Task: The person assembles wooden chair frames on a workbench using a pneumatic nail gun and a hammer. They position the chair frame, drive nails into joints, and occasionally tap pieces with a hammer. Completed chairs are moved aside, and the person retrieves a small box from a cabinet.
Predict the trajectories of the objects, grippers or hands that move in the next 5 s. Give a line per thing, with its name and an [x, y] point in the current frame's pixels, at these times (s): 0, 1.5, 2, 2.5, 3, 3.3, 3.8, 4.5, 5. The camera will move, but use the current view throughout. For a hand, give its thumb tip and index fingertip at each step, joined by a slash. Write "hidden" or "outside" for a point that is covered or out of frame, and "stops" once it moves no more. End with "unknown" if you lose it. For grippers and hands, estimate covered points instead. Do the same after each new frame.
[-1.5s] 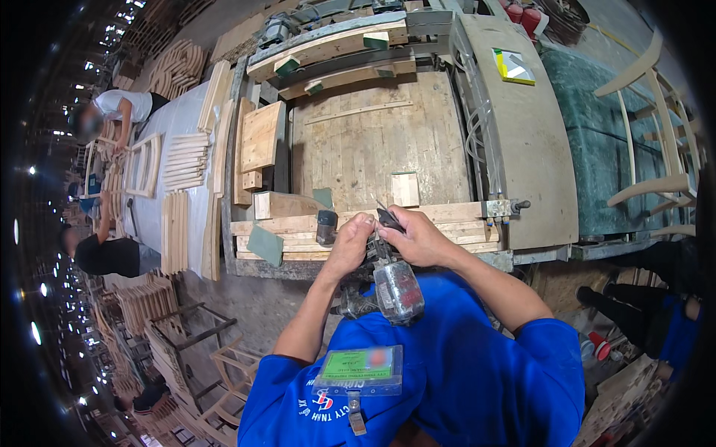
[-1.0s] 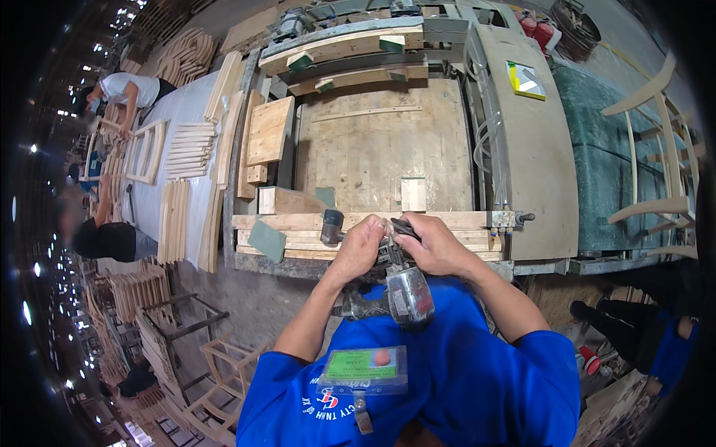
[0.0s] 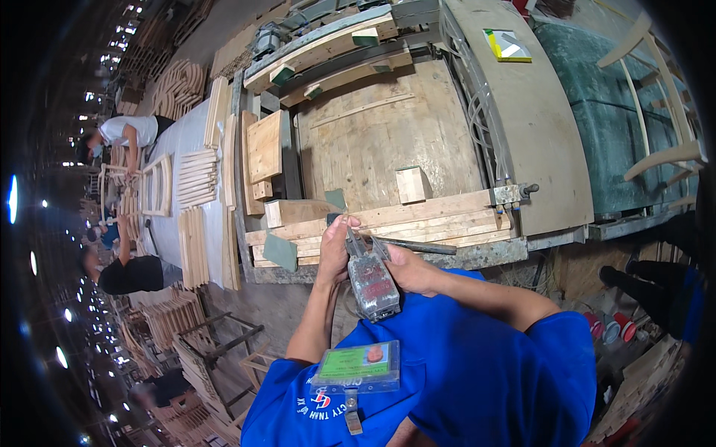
grey pneumatic nail gun: [371, 284] [404, 287] [404, 290] [386, 300] [372, 304] [373, 294] [358, 278] [358, 290] [355, 290]
thin metal hex key: hidden [388, 233] [399, 226] [388, 247] [384, 258] [384, 258] [383, 256] [398, 246] [387, 241]
left hand: [345, 217]/[356, 223] [365, 215]/[374, 222] [371, 218]/[377, 223] [365, 225]/[365, 231] [362, 245]/[372, 245] [362, 246]/[364, 250] [348, 231]/[353, 232] [346, 239]/[352, 240] [342, 238]/[347, 240]
right hand: [368, 259]/[358, 254] [397, 245]/[388, 232] [388, 250]/[396, 246] [375, 262]/[385, 261] [368, 273]/[384, 272] [385, 260]/[387, 247] [398, 256]/[392, 234] [395, 246]/[388, 235] [381, 242]/[376, 235]

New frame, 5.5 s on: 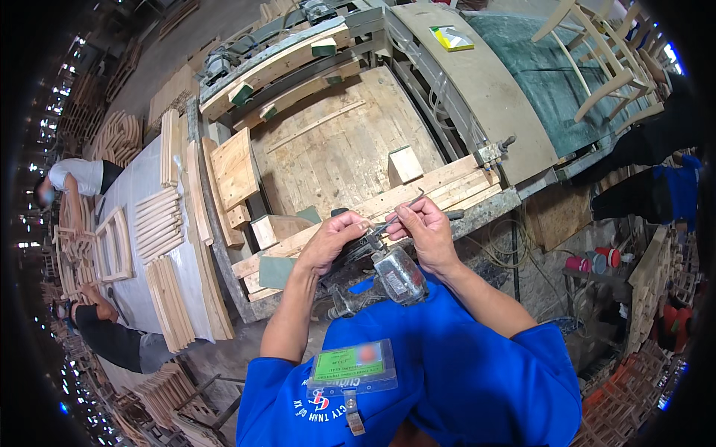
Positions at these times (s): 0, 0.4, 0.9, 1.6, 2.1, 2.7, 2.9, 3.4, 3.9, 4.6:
grey pneumatic nail gun: [393, 277] [392, 276] [389, 276] [378, 272] [388, 276] stops
thin metal hex key: [407, 205] [408, 209] [404, 203] [404, 206] [404, 208] [403, 206] [414, 191] [383, 214] [371, 231] [366, 227]
left hand: [364, 228]/[368, 229] [362, 226]/[366, 228] [360, 225]/[365, 227] [348, 228]/[354, 225] [357, 228]/[362, 229] stops
right hand: [402, 209]/[398, 210] [410, 208]/[401, 207] [399, 206]/[402, 211] [387, 209]/[380, 207] [399, 211]/[392, 209] [394, 211]/[390, 209] [407, 198]/[402, 193] [390, 227]/[385, 216] [381, 233]/[378, 228] [387, 237]/[375, 230]

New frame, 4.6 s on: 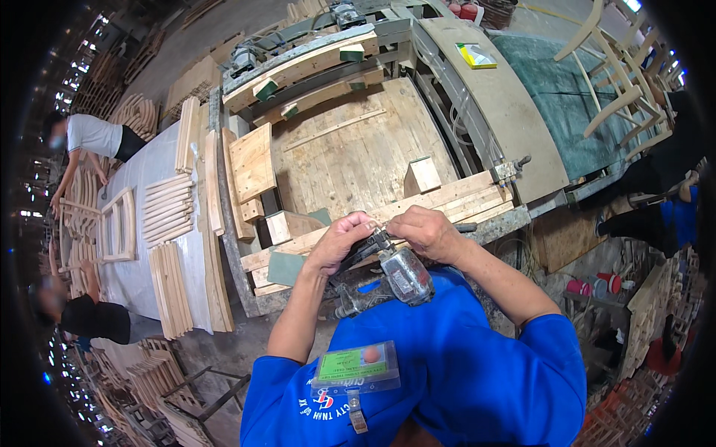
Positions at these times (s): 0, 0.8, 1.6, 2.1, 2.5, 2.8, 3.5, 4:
grey pneumatic nail gun: [399, 277] [399, 273] [392, 274] [385, 270] [387, 267] [395, 274] [398, 285] [470, 181]
thin metal hex key: [384, 226] [384, 224] hidden hidden [435, 192] [490, 198] hidden hidden
left hand: [372, 227]/[376, 229] [370, 226]/[375, 227] [363, 227]/[369, 225] [358, 218]/[362, 222] [354, 224]/[359, 224] [362, 227]/[369, 231] [372, 242]/[378, 243] [420, 113]/[430, 109]
right hand: [404, 238]/[393, 230] [399, 226]/[395, 222] [384, 237]/[384, 229] [372, 227]/[382, 236] [419, 199]/[419, 202] [494, 193]/[491, 194] [468, 206]/[466, 184] [465, 214]/[441, 187]

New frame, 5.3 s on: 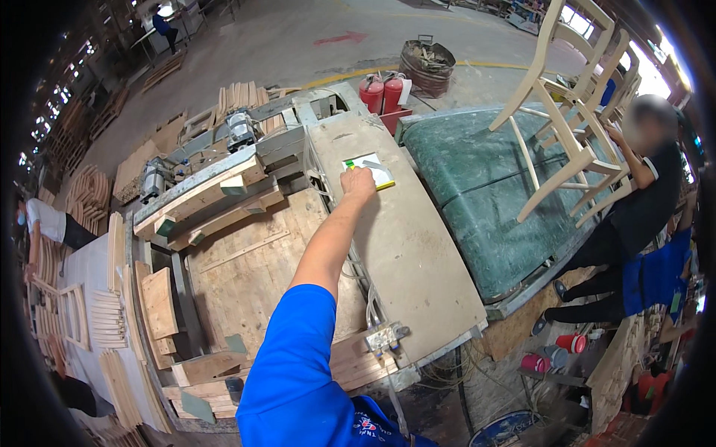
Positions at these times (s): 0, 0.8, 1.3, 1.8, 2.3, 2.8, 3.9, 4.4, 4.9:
grey pneumatic nail gun: hidden [424, 428] [399, 441] [395, 442] [391, 438] [390, 435] [492, 436] [499, 444] [499, 435]
yellow and white nail box: [370, 172] [369, 195] [384, 196] [394, 234] [392, 234] [394, 233] [386, 233] stops
grey strip of nails: hidden hidden hidden hidden [387, 228] [393, 225] [465, 380] [468, 396] [426, 399]
left hand: [370, 181]/[364, 177] [369, 198]/[361, 189] [390, 193]/[383, 196] [390, 232]/[386, 232] [392, 231]/[394, 240] [395, 217]/[398, 222] [455, 383]/[453, 380] [462, 401]/[457, 400] [399, 408]/[413, 409]
right hand: [414, 423]/[420, 423] [415, 431]/[420, 430] [388, 442]/[388, 446] [386, 443]/[385, 445] [382, 442]/[384, 443] [382, 437]/[384, 443] [490, 439]/[483, 429] outside/[498, 433] [504, 443]/[498, 423]

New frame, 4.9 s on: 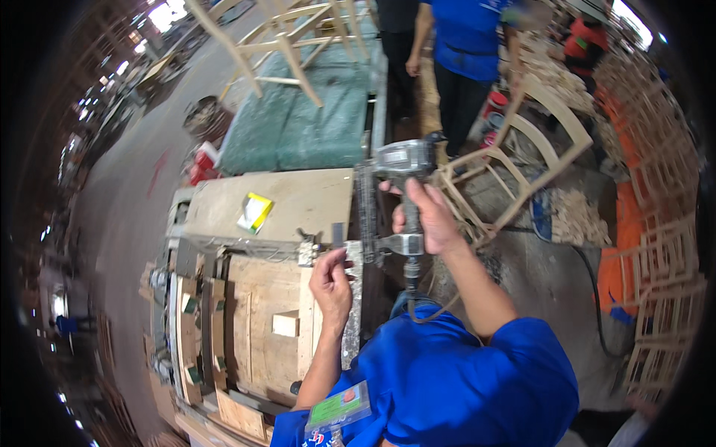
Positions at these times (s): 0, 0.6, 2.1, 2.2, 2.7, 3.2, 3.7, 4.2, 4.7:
grey pneumatic nail gun: [403, 184] [371, 202] [387, 175] [385, 174] [365, 180] [360, 179] [345, 180] [344, 179] [329, 185]
grey strip of nails: [338, 237] [345, 270] [343, 185] [326, 196] [311, 227] [331, 253] [335, 274] [335, 283] [316, 259]
left hand: [337, 262]/[342, 251] [362, 266]/[344, 256] [342, 199]/[340, 206] [325, 211]/[325, 217] [312, 239]/[315, 243] [325, 261]/[324, 266] [330, 281]/[329, 284] [330, 289]/[328, 290] [316, 269]/[317, 275]
right hand: [412, 181]/[390, 182] [376, 200]/[364, 201] [394, 174]/[375, 175] [395, 175]/[374, 174] [368, 172]/[363, 184] [371, 163]/[353, 177] [353, 167]/[341, 181] [353, 165]/[337, 178] [334, 172]/[326, 187]

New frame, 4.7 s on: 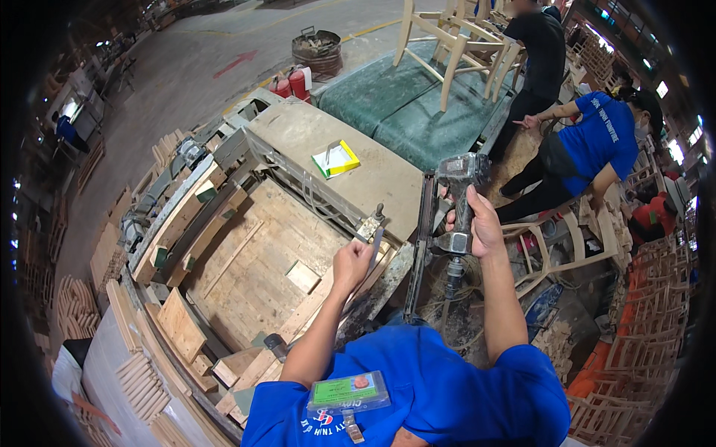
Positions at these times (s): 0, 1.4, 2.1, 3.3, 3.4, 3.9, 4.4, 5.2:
grey pneumatic nail gun: [459, 192] [439, 195] [379, 234] [395, 170] [400, 170] hidden hidden hidden
grey strip of nails: [377, 239] [396, 201] hidden hidden hidden hidden hidden hidden
left hand: [372, 248]/[367, 253] [397, 207]/[400, 224] [336, 232]/[359, 245] [311, 272]/[307, 271] [287, 291]/[283, 291] [278, 376]/[279, 373] outside outside
right hand: [473, 187]/[453, 192] [459, 193]/[431, 197] [380, 328]/[375, 286] [399, 181]/[401, 162] [408, 182]/[410, 161] [374, 200]/[371, 174] [282, 383]/[265, 376] [391, 432]/[384, 426]

